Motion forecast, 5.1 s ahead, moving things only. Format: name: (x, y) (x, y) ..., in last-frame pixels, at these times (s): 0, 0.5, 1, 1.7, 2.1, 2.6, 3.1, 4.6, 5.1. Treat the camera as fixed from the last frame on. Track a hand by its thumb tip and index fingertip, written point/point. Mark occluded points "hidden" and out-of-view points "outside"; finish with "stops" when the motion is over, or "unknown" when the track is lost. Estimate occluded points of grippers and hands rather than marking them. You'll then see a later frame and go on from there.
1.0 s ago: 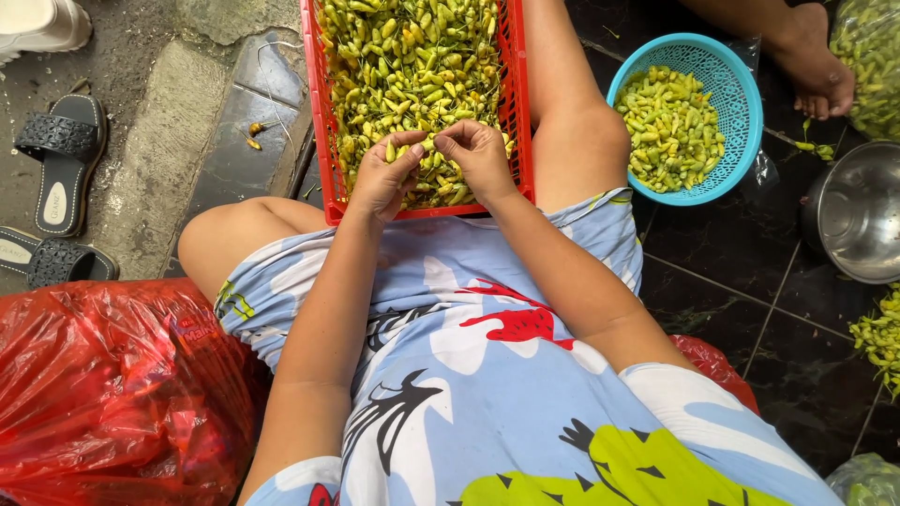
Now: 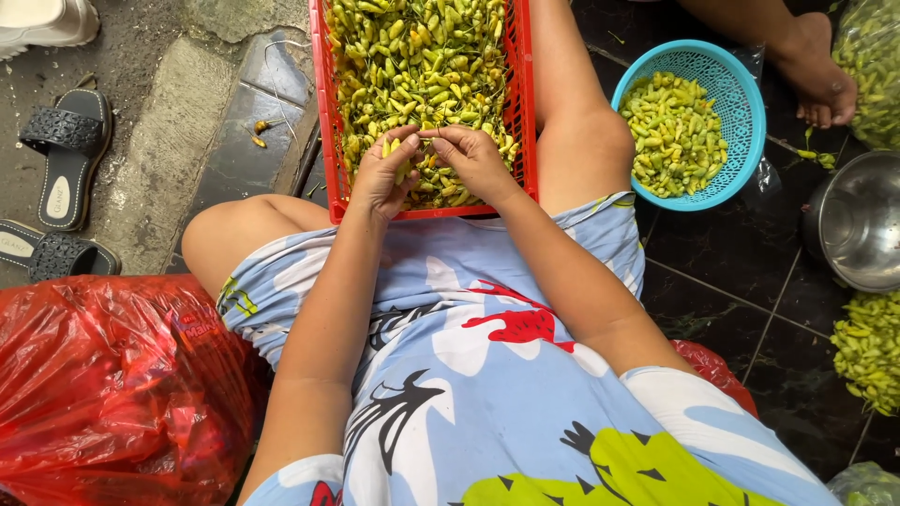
left hand: (416, 139)/(414, 129) (424, 139)/(420, 138) (431, 150)/(426, 147) (424, 146)/(418, 140) (393, 132)/(404, 124) (421, 142)/(426, 135) (415, 138)/(413, 133) (363, 137)/(381, 126) (386, 134)/(400, 129)
right hand: (432, 138)/(422, 133) (427, 144)/(433, 139) (442, 130)/(437, 141) (451, 120)/(454, 115) (458, 160)/(468, 150) (426, 136)/(432, 136) (440, 126)/(440, 104) (543, 76)/(540, 78) (452, 140)/(455, 121)

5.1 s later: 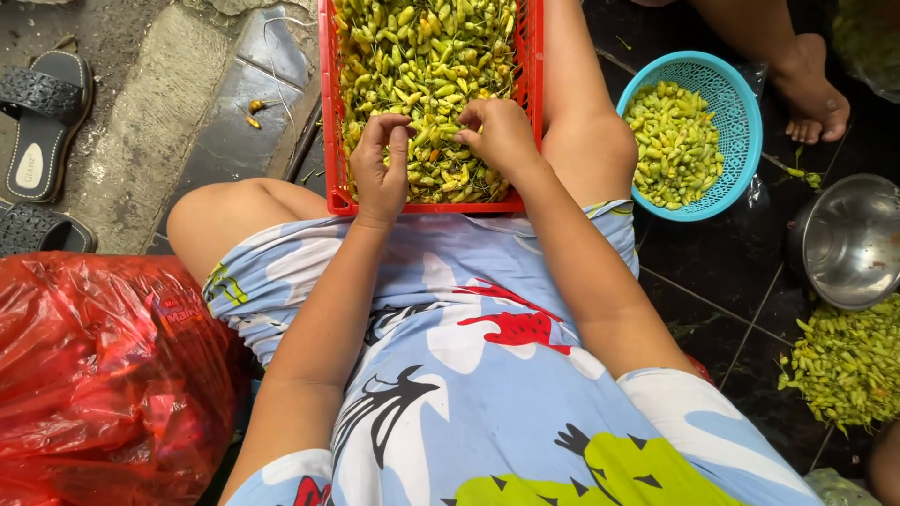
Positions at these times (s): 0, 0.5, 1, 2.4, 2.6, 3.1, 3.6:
small green chili pepper: (461, 135) (441, 139) hidden hidden hidden hidden hidden
small green chili pepper: hidden hidden hidden (464, 134) (460, 130) (409, 139) hidden
left hand: (395, 126)/(409, 122) (447, 143)/(443, 139) (422, 129)/(417, 123) (405, 123)/(396, 120) (421, 129)/(413, 124) (425, 134)/(421, 129) (421, 128)/(414, 120)
right hand: (457, 135)/(462, 116) (446, 123)/(448, 129) (450, 134)/(454, 130) (454, 140)/(463, 113) (464, 128)/(455, 114) (458, 109)/(458, 115) (446, 123)/(434, 103)

